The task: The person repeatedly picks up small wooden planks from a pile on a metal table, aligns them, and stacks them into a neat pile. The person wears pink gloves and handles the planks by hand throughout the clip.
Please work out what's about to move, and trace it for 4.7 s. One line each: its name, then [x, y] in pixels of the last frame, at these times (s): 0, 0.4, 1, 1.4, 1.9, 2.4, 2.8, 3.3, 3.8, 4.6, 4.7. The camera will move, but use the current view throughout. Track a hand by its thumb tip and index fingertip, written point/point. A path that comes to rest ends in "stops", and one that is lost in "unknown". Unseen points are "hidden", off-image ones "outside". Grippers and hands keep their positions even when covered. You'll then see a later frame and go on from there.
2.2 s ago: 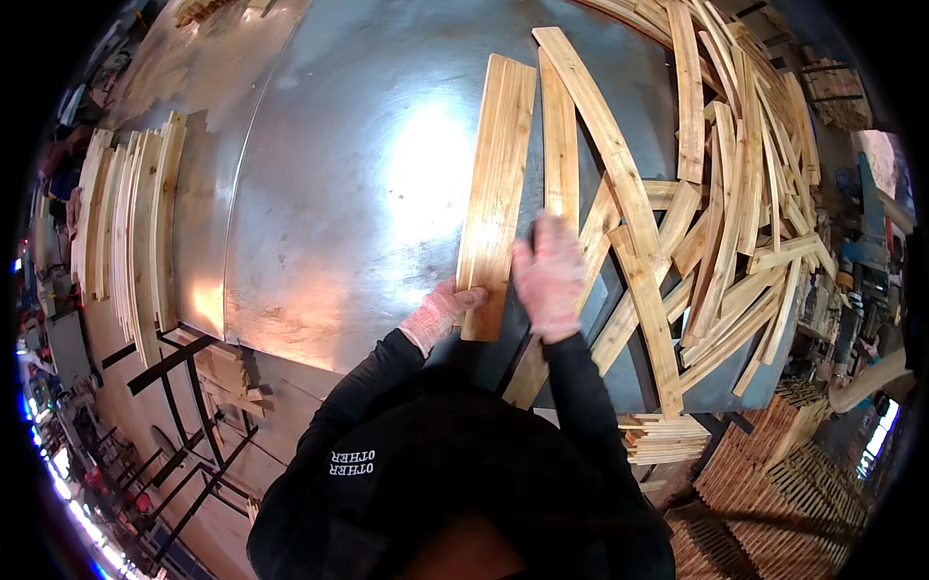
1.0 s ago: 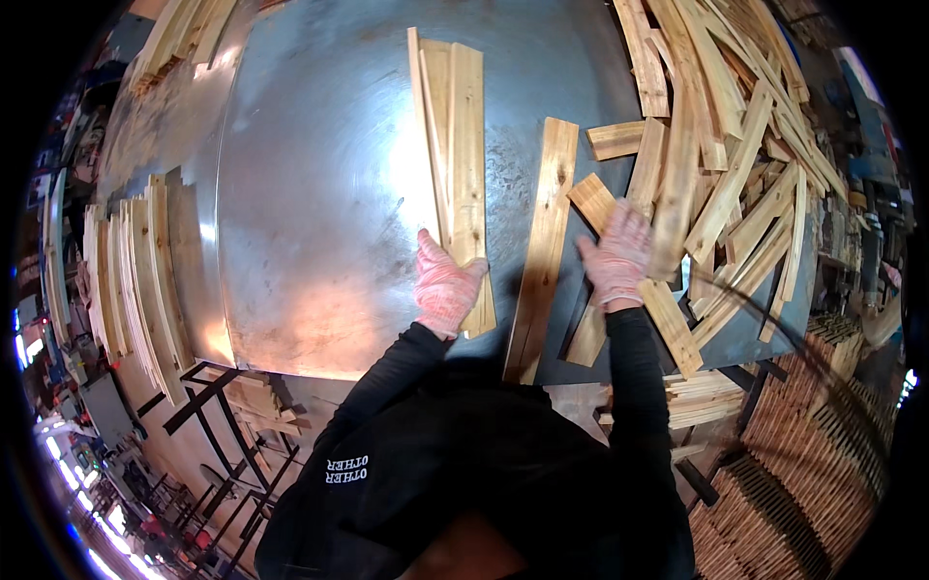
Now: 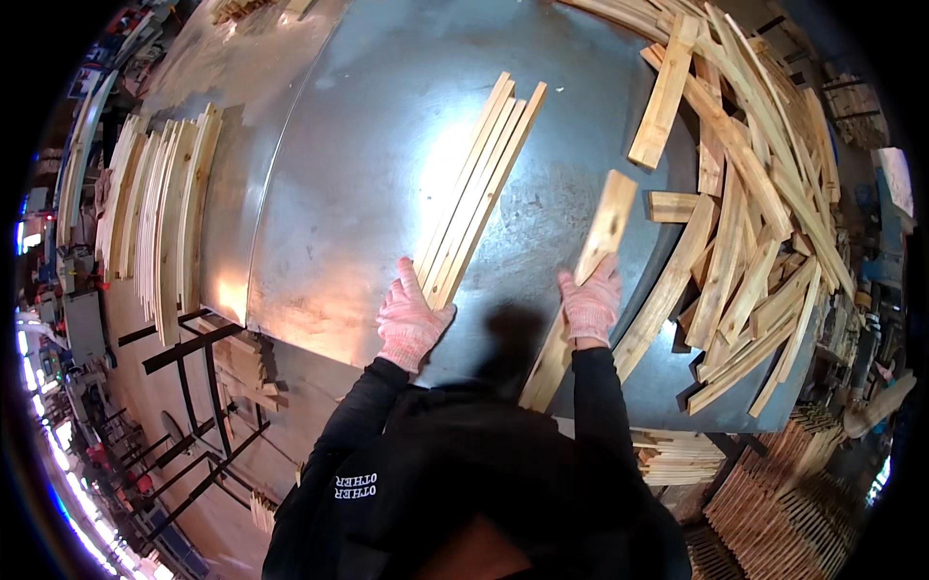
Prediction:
bundle of wooden planks: [473, 200] [462, 199] [469, 174] [463, 178] [476, 175] [427, 190] [361, 209] [234, 202] [209, 216] stops
wooden plank: [663, 91] [663, 91] [663, 91] [676, 119] hidden hidden hidden hidden hidden hidden hidden
wooden plank: hidden [700, 137] [700, 137] [700, 137] [700, 137] [700, 137] [700, 137] [691, 125] [682, 112] [464, 259] [447, 257]
left hand: [447, 308]/[396, 260] [443, 324]/[392, 277] [457, 296]/[400, 249] [460, 292]/[413, 243] [476, 300]/[417, 250] [393, 282]/[396, 246] [296, 279]/[329, 260] [227, 295]/[207, 277] [250, 265]/[221, 243] [529, 258]/[525, 259] [527, 252]/[525, 258]
right hand: [561, 270]/[609, 251] [527, 158]/[560, 151] [471, 306]/[499, 263] [652, 124]/[655, 133] [482, 239]/[497, 228] [479, 221]/[465, 221] [357, 261]/[390, 228] [237, 267]/[250, 242] [658, 161]/[686, 145] [545, 250]/[559, 227] [545, 253]/[562, 226]

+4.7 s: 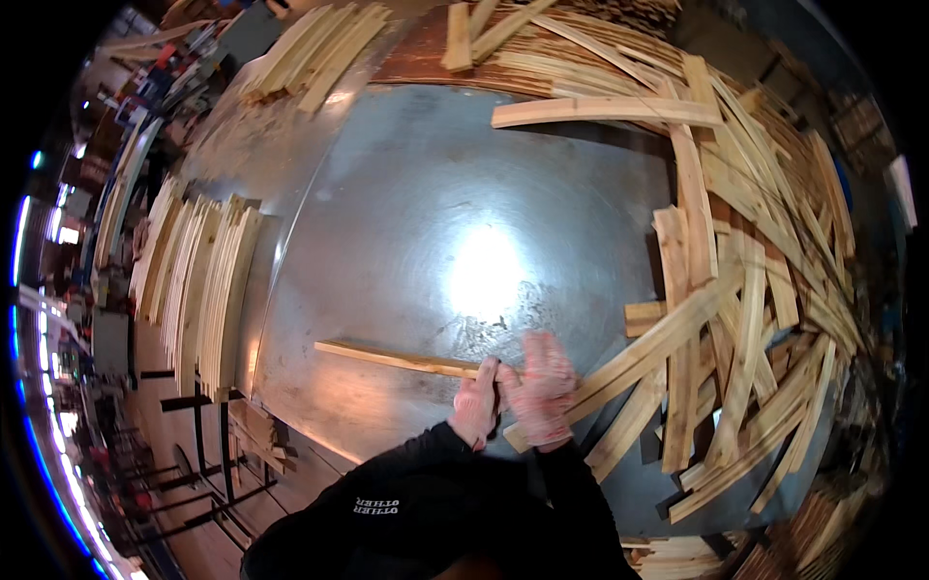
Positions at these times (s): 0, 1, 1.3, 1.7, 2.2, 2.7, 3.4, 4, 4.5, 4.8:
wooden plank: [428, 364] [603, 181] [502, 189] [474, 265] hidden hidden hidden hidden hidden hidden
wooden plank: [605, 112] [605, 112] [563, 104] [522, 176] hidden hidden hidden hidden hidden hidden
bundle of wooden planks: hidden hidden hidden hidden [471, 254] [465, 279] [449, 304] [453, 305] [442, 311] [429, 318]
wooden plank: hidden hidden hidden hidden [746, 346] [746, 346] [746, 346] [750, 310] hidden hidden
left hand: [495, 367]/[497, 371] [546, 197]/[546, 155] [449, 263]/[450, 252] [472, 334]/[483, 330] [484, 302]/[497, 302] [483, 322]/[485, 315] [463, 363]/[452, 350] [467, 359]/[437, 335] [429, 381]/[387, 339] [438, 412]/[396, 361]
right hand: [503, 372]/[523, 345] [655, 198]/[663, 164] [656, 97]/[669, 69] [552, 201]/[563, 171] [601, 224]/[623, 208] [580, 387]/[636, 360] [620, 362]/[641, 333] [716, 387]/[746, 380] [434, 379]/[458, 365] [589, 361]/[614, 328]

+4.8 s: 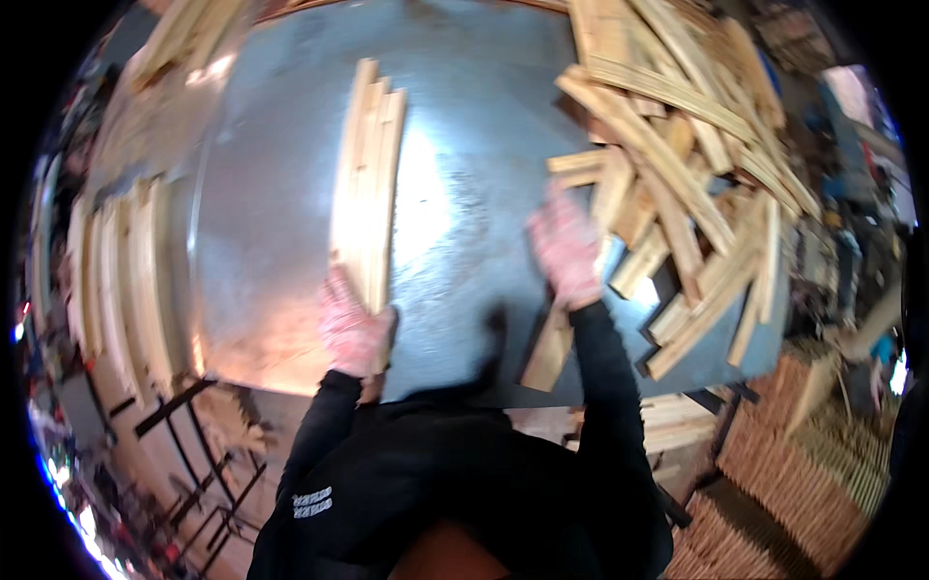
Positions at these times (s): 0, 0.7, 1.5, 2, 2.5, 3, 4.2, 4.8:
bundle of wooden planks: [366, 210] [374, 197] [348, 216] [331, 229] [322, 214] [260, 249] [218, 264] [204, 268]
wooden plank: [653, 152] [566, 159] hidden hidden hidden hidden hidden hidden
wooden plank: [584, 268] [584, 268] [456, 222] [401, 244] hidden hidden hidden hidden
left hand: [393, 308]/[339, 264] [378, 306]/[331, 265] [351, 321]/[304, 277] [350, 338]/[296, 296] [333, 322]/[283, 278] [243, 305]/[260, 288] [206, 369]/[215, 363] [215, 373]/[216, 354]
right hand: [537, 224]/[556, 189] [623, 240]/[644, 195] [457, 250]/[494, 207] [417, 217]/[446, 213] [392, 236]/[399, 223] [259, 295]/[296, 249] [219, 305]/[236, 271] [217, 307]/[234, 269]

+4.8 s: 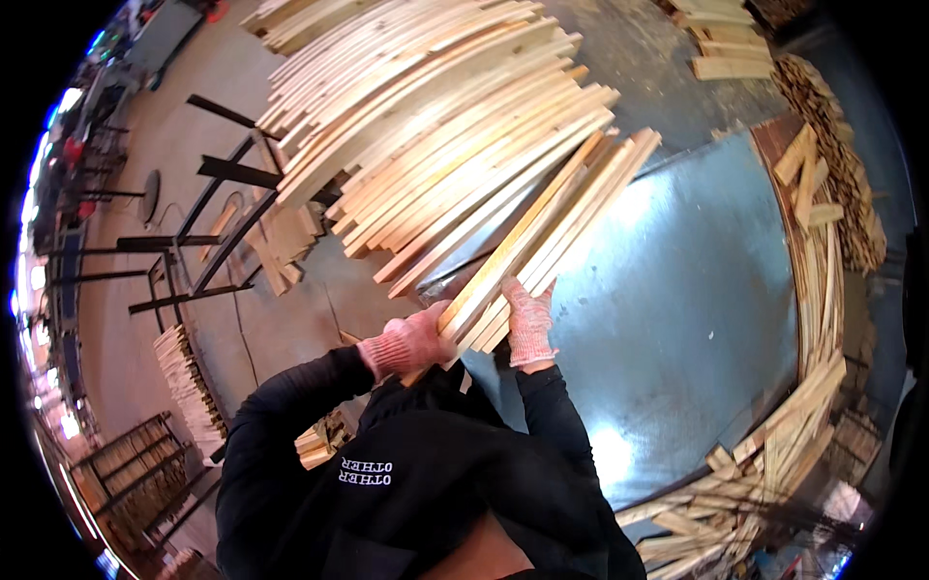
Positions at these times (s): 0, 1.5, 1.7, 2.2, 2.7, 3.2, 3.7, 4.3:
bundle of wooden planks: [540, 239] [386, 182] [228, 232] [227, 189] [250, 156] hidden hidden hidden
wooden plank: hidden hidden hidden hidden hidden [666, 521] [677, 521] [736, 373]
wooden plank: hidden hidden hidden hidden hidden hidden [780, 500] [792, 460]
left hand: [452, 351]/[447, 311] [352, 290]/[367, 244] [248, 325]/[259, 288] [236, 204]/[232, 202] [262, 182]/[245, 179] [330, 274]/[325, 256] [618, 492]/[613, 486] [658, 380]/[694, 369]
right hand: [503, 279]/[539, 260] [471, 248]/[492, 231] [476, 242]/[502, 223] [529, 253]/[563, 285] [516, 263]/[536, 279] [619, 431]/[649, 444] [613, 494]/[611, 486] [745, 483]/[758, 489]

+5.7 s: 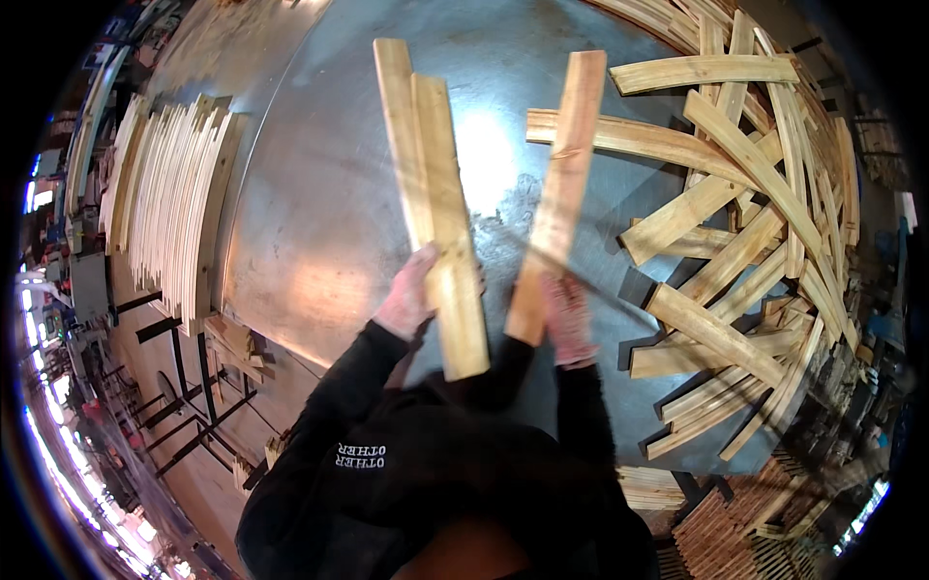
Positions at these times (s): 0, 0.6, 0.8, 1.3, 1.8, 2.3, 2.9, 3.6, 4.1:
bundle of wooden planks: [436, 210] [410, 188] [424, 181] [416, 190] [402, 189] [371, 216] [341, 269] [185, 192] hidden
wooden plank: [562, 196] [487, 192] [464, 183] hidden hidden hidden hidden hidden hidden
wooden plank: hidden hidden hidden hidden [433, 175] [433, 205] [433, 205] [433, 205] hidden
wooden plank: [769, 181] [769, 181] [769, 181] [769, 181] [597, 116] [552, 172] [490, 203] [506, 160] hidden
bundle of wooden planks: hidden hidden hidden hidden hidden hidden hidden [547, 162] [431, 200]
left hand: [438, 244]/[465, 247] [402, 266]/[396, 270] [413, 268]/[404, 263] [413, 265]/[412, 260] [386, 295]/[352, 268] [355, 296]/[366, 279] [327, 300]/[305, 257] [181, 243]/[161, 234] [337, 263]/[338, 235]
right hand: [546, 281]/[549, 262] [492, 287]/[473, 256] [449, 291]/[467, 257] [505, 231]/[514, 209] [641, 153]/[668, 118] [611, 237]/[623, 196] [342, 315]/[361, 272] [518, 273]/[571, 230] [385, 279]/[446, 246]

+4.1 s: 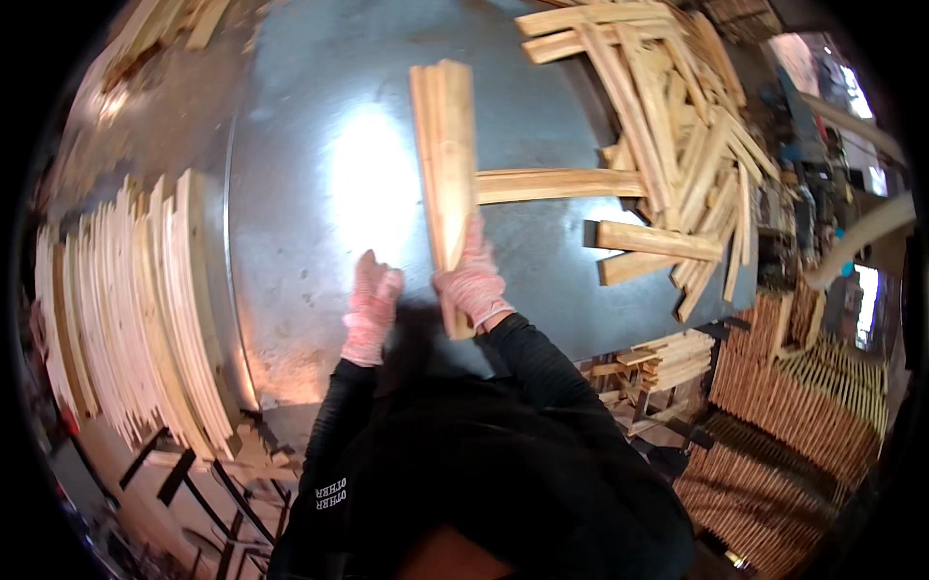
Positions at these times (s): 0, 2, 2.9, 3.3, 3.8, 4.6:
wooden plank: [559, 184] [559, 184] [512, 180] [386, 212] hidden hidden
bundle of wooden planks: [449, 188] [396, 233] [355, 244] [351, 246] [369, 251] [369, 251]
small bunch of wooden planks: hidden hidden hidden hidden [500, 221] [512, 199]
left hand: [389, 278]/[365, 257] [410, 268]/[381, 256] [395, 306]/[329, 288] [408, 309]/[337, 288] [508, 245]/[508, 237] [507, 265]/[463, 251]
right hand: [434, 276]/[479, 223] [455, 273]/[475, 225] [520, 186]/[513, 171] [399, 224]/[397, 210] [542, 181]/[545, 160] [528, 212]/[508, 213]

